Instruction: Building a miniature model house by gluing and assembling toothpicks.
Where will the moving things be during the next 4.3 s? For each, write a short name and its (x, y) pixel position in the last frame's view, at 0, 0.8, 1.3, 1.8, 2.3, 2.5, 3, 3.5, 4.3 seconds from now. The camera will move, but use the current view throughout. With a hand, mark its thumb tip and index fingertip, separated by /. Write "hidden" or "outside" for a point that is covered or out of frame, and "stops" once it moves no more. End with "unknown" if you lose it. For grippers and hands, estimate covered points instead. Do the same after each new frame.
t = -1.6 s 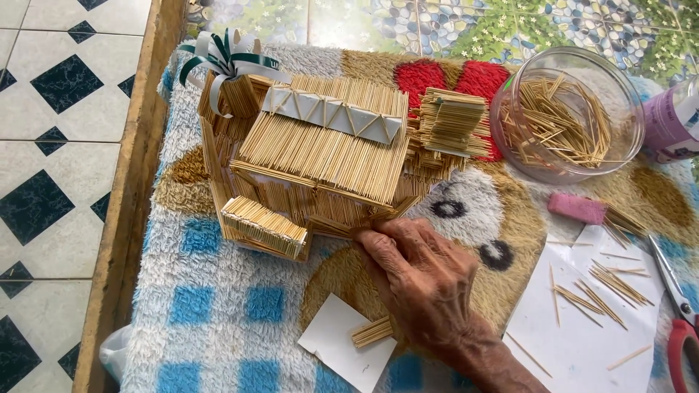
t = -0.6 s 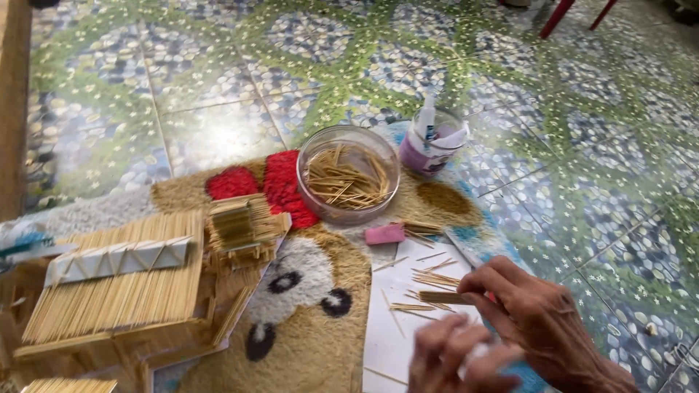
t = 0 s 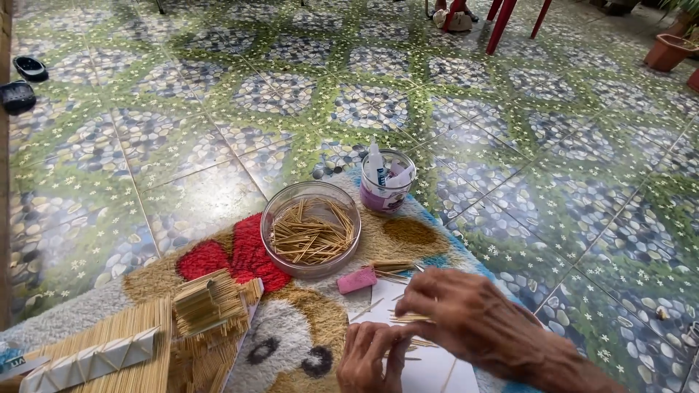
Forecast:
small flat toothpick panel: (359, 331) (336, 304) (335, 310) (338, 307) (350, 312) (354, 314) (338, 310) stops
small white glue bottle: (400, 179) (400, 179) (400, 179) (385, 183) (377, 201) (363, 270) (368, 299) (363, 312) (364, 266)
translucent white glue cap: hidden hidden hidden hidden hidden (396, 305) (392, 328) (412, 356) (412, 356)
left hand: (406, 337)/(405, 335) (340, 317)/(333, 306) (338, 323)/(335, 312) (344, 319)/(338, 309) (353, 322)/(346, 308) (359, 327)/(350, 310) (343, 319)/(336, 305) (352, 320)/(347, 307) (344, 315)/(334, 296)
right hand: (407, 326)/(406, 316) (372, 178)/(385, 171) (393, 168)/(393, 170) (394, 185)/(401, 175) (392, 215)/(396, 217) (378, 287)/(377, 292) (380, 320)/(381, 325) (370, 309)/(362, 305) (373, 256)/(363, 248)

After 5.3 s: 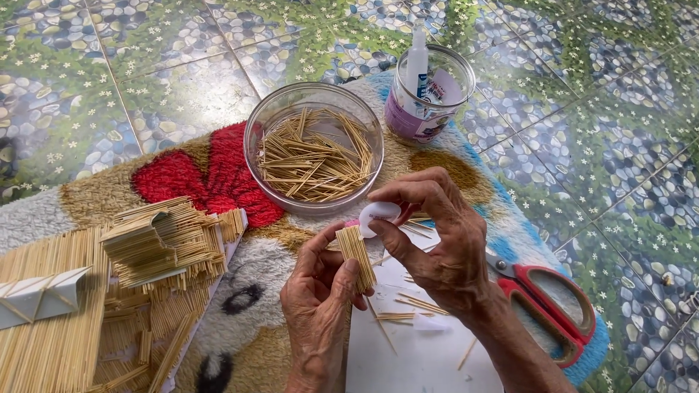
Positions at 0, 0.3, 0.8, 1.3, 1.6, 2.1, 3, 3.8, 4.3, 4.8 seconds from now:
right hand: (369, 228)/(377, 199) (373, 230)/(377, 208) (376, 232)/(383, 210) (377, 227)/(382, 209) (378, 225)/(383, 208) (377, 225)/(384, 206) (379, 222)/(386, 206) (380, 222)/(385, 204) (380, 223)/(388, 206) (381, 221)/(391, 204)

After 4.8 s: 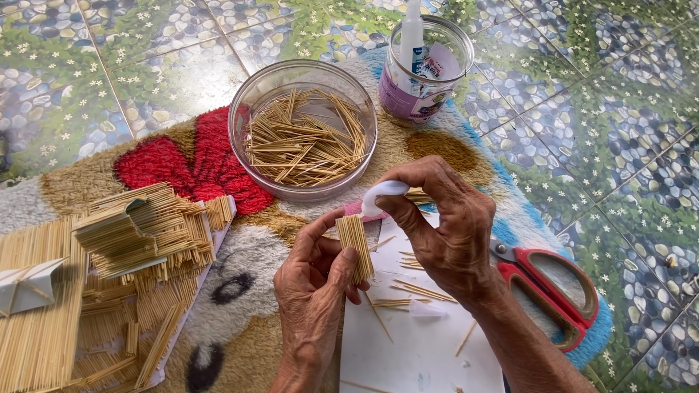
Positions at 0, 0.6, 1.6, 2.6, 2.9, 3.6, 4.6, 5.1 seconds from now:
small white glue bottle: (381, 196) (380, 198) (381, 200) (379, 206) (376, 213) (374, 226) (385, 204) (382, 205)
right hand: (373, 204)/(383, 187) (372, 205)/(380, 188) (373, 207)/(381, 190) (370, 217)/(379, 197) (366, 228)/(373, 206) (364, 238)/(367, 213) (377, 216)/(385, 196) (375, 220)/(381, 200)

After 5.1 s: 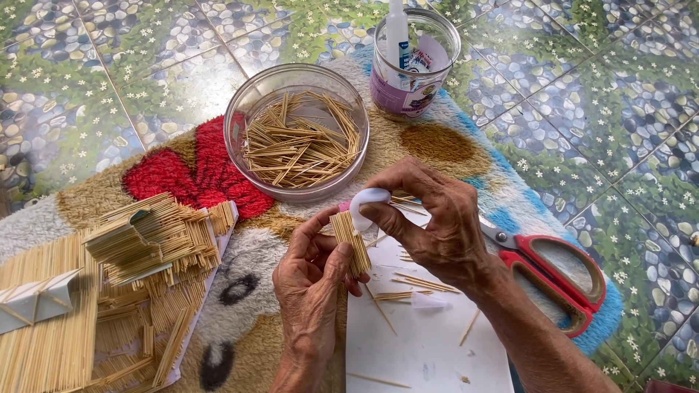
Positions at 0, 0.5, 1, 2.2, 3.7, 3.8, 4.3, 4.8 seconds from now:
small flat toothpick panel: (351, 242) (349, 242) (349, 241) (346, 250) (313, 238) (313, 240) (318, 239) (364, 257)
small white glue bottle: (367, 204) (367, 217) (369, 222) (505, 176) (360, 295) (360, 295) (378, 299) (393, 302)
left hand: (351, 249)/(331, 210) (350, 249)/(331, 210) (351, 248)/(330, 209) (346, 255)/(328, 216) (313, 245)/(285, 213) (312, 245)/(284, 213) (319, 245)/(291, 211) (365, 267)/(344, 221)
right hand: (361, 218)/(366, 198) (361, 230)/(363, 209) (363, 234)/(365, 210) (504, 173)/(502, 161) (365, 298)/(353, 299) (362, 297)/(351, 299) (371, 311)/(369, 308) (455, 312)/(453, 285)

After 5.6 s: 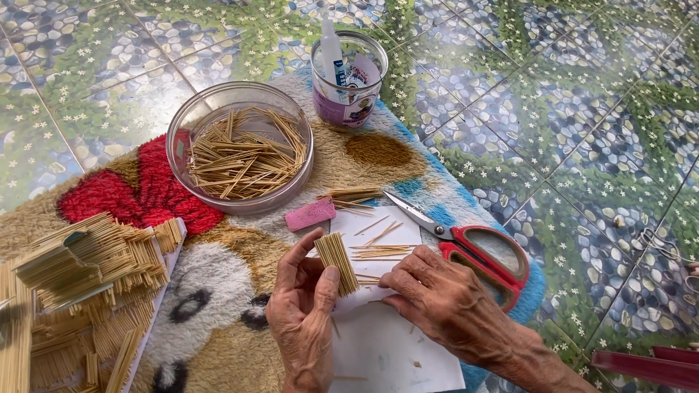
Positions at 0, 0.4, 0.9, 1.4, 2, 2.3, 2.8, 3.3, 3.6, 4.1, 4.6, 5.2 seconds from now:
small flat toothpick panel: (336, 264) (336, 262) (329, 260) (323, 260) (326, 262) (319, 259) (312, 258) (309, 258) (308, 259) (313, 259) (308, 261) (320, 261)
small white glue bottle: (355, 300) (354, 303) (349, 301) (344, 305) (344, 307) (339, 301) (334, 304) (333, 304) (333, 303) (337, 302) (354, 295) (350, 295)
translucent white glue cap: (387, 293) (385, 298) (378, 297) (369, 304) (367, 313) (365, 304) (361, 313) (358, 313) (355, 309) (361, 303) (422, 261) (393, 249)
left hand: (337, 275)/(317, 233) (337, 272)/(316, 233) (331, 270)/(309, 232) (326, 270)/(303, 233) (326, 269)/(307, 231) (320, 267)/(298, 231) (315, 266)/(290, 229) (312, 265)/(285, 228) (312, 266)/(286, 229) (317, 269)/(289, 230) (315, 268)/(287, 232) (327, 269)/(302, 233)
right hand: (388, 301)/(386, 286) (389, 309)/(382, 294) (384, 302)/(374, 286) (366, 316)/(356, 293) (347, 333)/(344, 301) (354, 314)/(354, 279) (362, 319)/(357, 295) (357, 323)/(353, 297) (354, 321)/(349, 298) (353, 318)/(351, 300) (392, 283)/(388, 258) (396, 258)/(380, 236)

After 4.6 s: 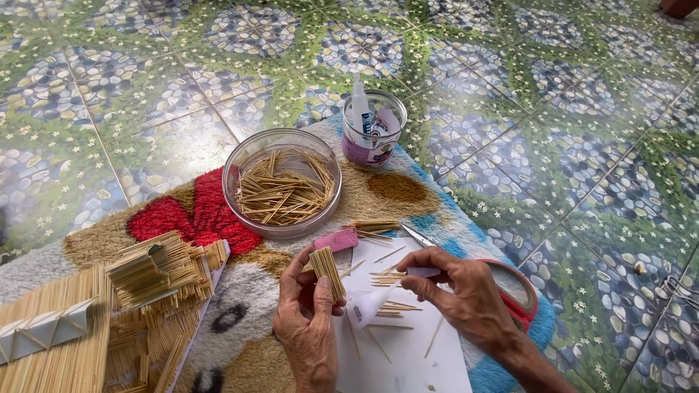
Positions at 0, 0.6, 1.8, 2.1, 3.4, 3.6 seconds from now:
small flat toothpick panel: (327, 274) (336, 274) (381, 352) stops
small white glue bottle: (365, 307) (362, 306) (358, 305) (364, 295) (356, 307) (393, 142)
translucent white glue cap: (423, 271) (400, 261) (415, 276) (403, 281) (395, 307) (423, 143)
left hand: (332, 280)/(309, 249) (342, 282)/(322, 249) (361, 324)/(353, 296) (363, 310)/(360, 290) (356, 312)/(353, 305) (333, 296)/(325, 278)
right hand: (398, 294)/(395, 273) (402, 274)/(389, 253) (418, 283)/(410, 270) (413, 287)/(403, 271) (379, 310)/(374, 304) (405, 155)/(403, 153)

